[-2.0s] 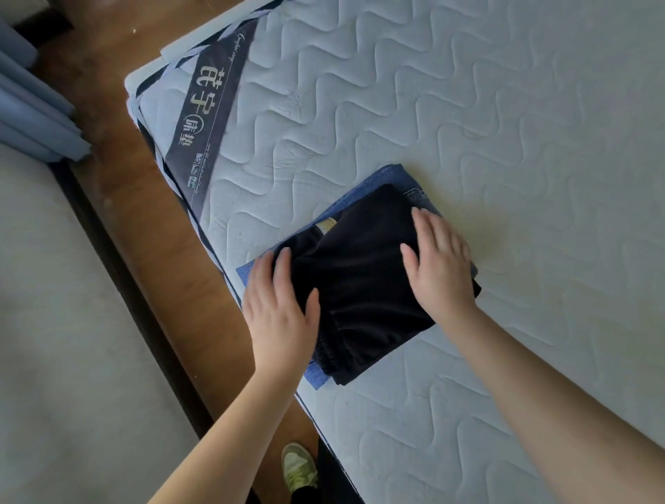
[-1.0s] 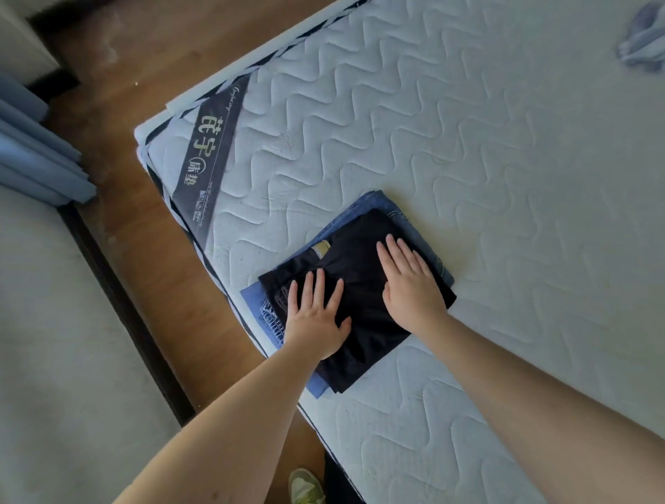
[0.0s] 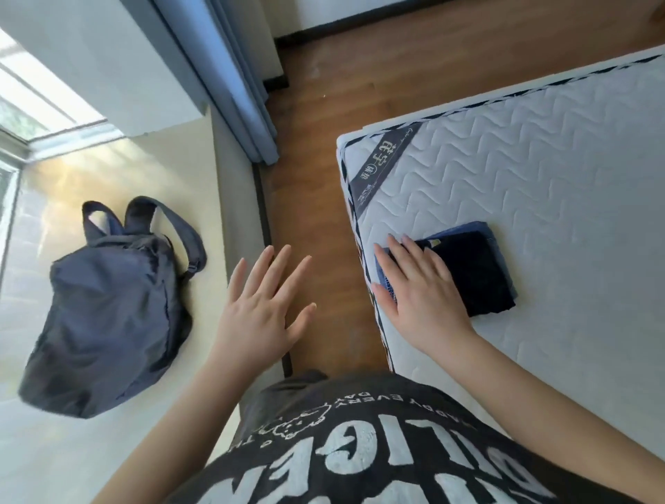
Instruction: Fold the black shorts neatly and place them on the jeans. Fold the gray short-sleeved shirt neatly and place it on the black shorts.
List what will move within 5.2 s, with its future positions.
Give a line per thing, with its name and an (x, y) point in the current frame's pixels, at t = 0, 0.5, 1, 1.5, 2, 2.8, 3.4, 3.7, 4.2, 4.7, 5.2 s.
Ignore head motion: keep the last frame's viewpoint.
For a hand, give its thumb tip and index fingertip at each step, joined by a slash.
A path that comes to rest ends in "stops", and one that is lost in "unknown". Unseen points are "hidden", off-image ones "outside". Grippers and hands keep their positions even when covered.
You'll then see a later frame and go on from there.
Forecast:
left hand: (309, 305)/(302, 259) (222, 244)/(216, 203) (175, 140)/(170, 117) (197, 47)/(193, 26) outside outside outside outside outside outside outside
right hand: (377, 282)/(382, 249) (264, 201)/(273, 181) (236, 124)/(252, 114) (254, 38)/(266, 35) outside outside outside outside outside outside outside

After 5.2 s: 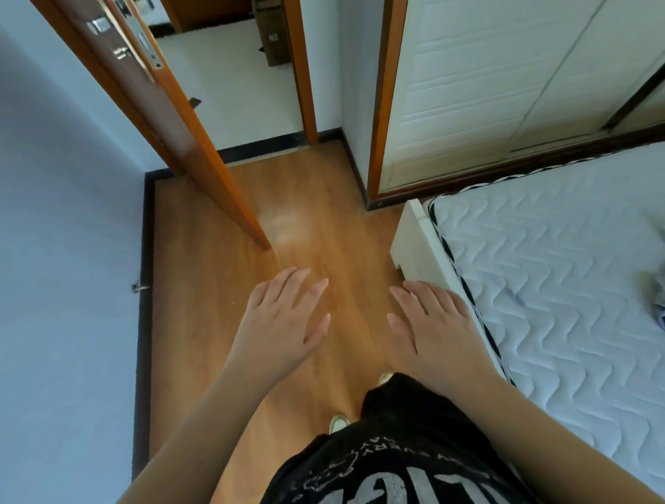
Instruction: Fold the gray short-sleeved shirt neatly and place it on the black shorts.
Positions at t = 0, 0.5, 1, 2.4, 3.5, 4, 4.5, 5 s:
left hand: (324, 315)/(318, 287) (385, 150)/(379, 134) (397, 77)/(400, 69) outside outside outside outside outside
right hand: (395, 311)/(398, 294) (422, 169)/(426, 170) (429, 85)/(438, 90) (657, 72)/outside (641, 104)/outside outside outside outside

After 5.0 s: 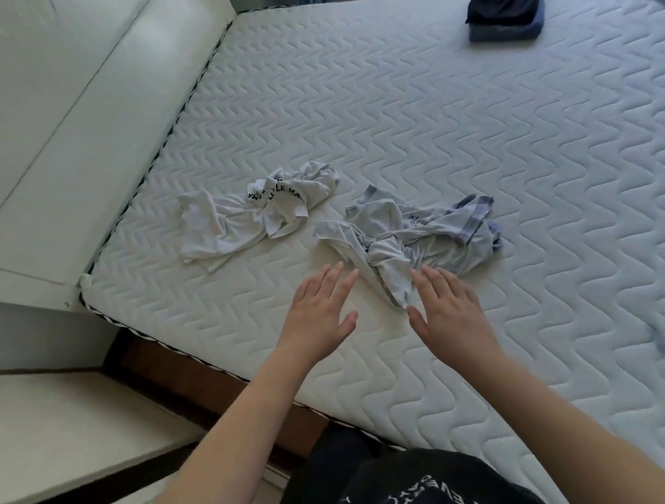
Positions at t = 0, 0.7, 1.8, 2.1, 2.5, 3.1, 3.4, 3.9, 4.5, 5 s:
gray short-sleeved shirt with plaid trim: (410, 239) (410, 239) (390, 258) (385, 269) (374, 268) (368, 276) (366, 301) (359, 298) (376, 282) (393, 249)
left hand: (353, 311)/(354, 269) (312, 279)/(321, 252) (313, 318)/(319, 304) (284, 300)/(295, 293) (245, 265)/(257, 255) (293, 199)/(308, 194) (355, 283)/(362, 233) (309, 256)/(320, 275) (282, 218)/(301, 211) (265, 152)/(279, 153)
right hand: (411, 311)/(418, 275) (349, 280)/(355, 258) (418, 318)/(421, 309) (453, 346)/(449, 345) (513, 316)/(508, 327) (436, 235)/(421, 229) (375, 245)/(363, 237) (354, 263)/(343, 249) (461, 202)/(440, 221) (606, 204)/(576, 201)

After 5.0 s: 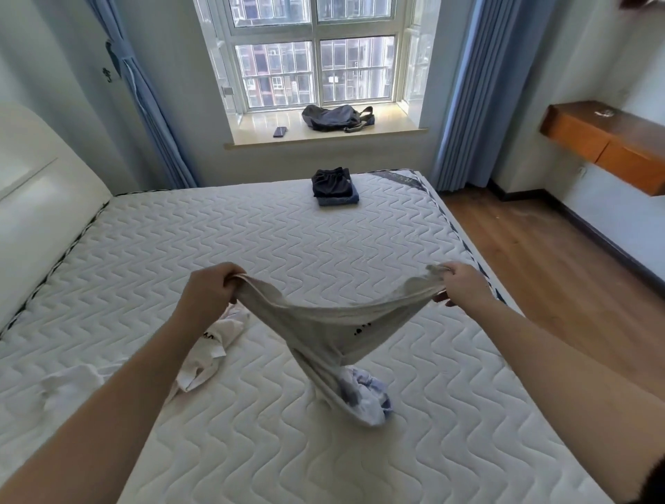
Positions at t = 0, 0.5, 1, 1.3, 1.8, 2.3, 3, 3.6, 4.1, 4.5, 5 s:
gray short-sleeved shirt with plaid trim: (338, 338) (342, 347) (345, 357) (342, 325) (350, 226) (350, 318) (347, 390) (351, 337) (350, 204) (354, 164) (349, 274)
left hand: (234, 281)/(247, 280) (225, 284)/(242, 282) (227, 292)/(242, 288) (225, 249)/(233, 248) (198, 140)/(187, 148) (234, 324)/(230, 327) (227, 494)/(227, 501) (264, 313)/(268, 316) (242, 112)/(244, 113) (236, 108)/(240, 107) (258, 303)/(260, 304)
right hand: (442, 270)/(430, 273) (481, 305)/(484, 308) (481, 319)/(482, 330) (480, 259)/(478, 262) (525, 140)/(517, 132) (474, 314)/(471, 312) (487, 484)/(488, 480) (439, 309)/(439, 307) (461, 104)/(458, 103) (478, 105)/(468, 104) (454, 293)/(450, 293)

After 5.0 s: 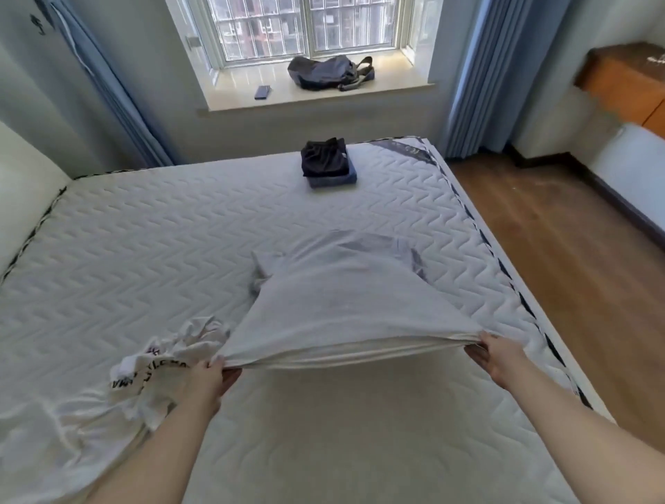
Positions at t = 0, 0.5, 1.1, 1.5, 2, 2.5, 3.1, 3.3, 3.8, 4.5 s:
gray short-sleeved shirt with plaid trim: (343, 296) (349, 374) (352, 402) (351, 417) (356, 428) (357, 425) (366, 430) (366, 430) (356, 418) (353, 413)
left hand: (224, 356)/(227, 355) outside outside outside outside outside (264, 442)/(262, 431) (253, 405)/(248, 393) (255, 365)/(248, 340) (241, 378)/(241, 372)
right hand: (478, 336)/(474, 335) (490, 491)/(485, 487) outside outside outside outside (322, 426)/(326, 402) (307, 391)/(314, 367) (295, 366)/(300, 346) (297, 367)/(301, 348)

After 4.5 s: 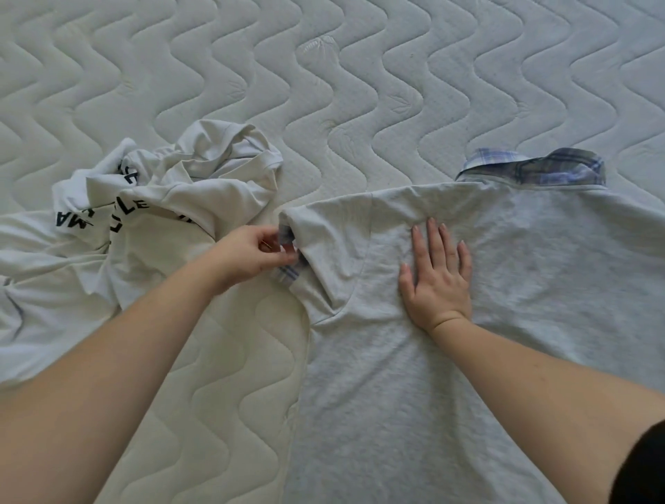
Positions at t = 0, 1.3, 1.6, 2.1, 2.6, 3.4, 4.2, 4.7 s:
gray short-sleeved shirt with plaid trim: (478, 353) (480, 352) (481, 349) (482, 345) (479, 334) (501, 363) (511, 350) (515, 342)
left hand: (298, 262)/(299, 249) (274, 276)/(262, 273) (278, 279)/(272, 273) (273, 285)/(269, 289) (276, 284)/(268, 285) (404, 292)/(407, 279) (395, 217)/(389, 201) (400, 213)/(392, 202)
right hand: (406, 263)/(419, 227) (404, 264)/(417, 226) (407, 257)/(420, 215) (374, 238)/(386, 200) (324, 208)/(338, 171) (474, 218)/(421, 223) (499, 279)/(498, 280) (500, 284)/(498, 278)

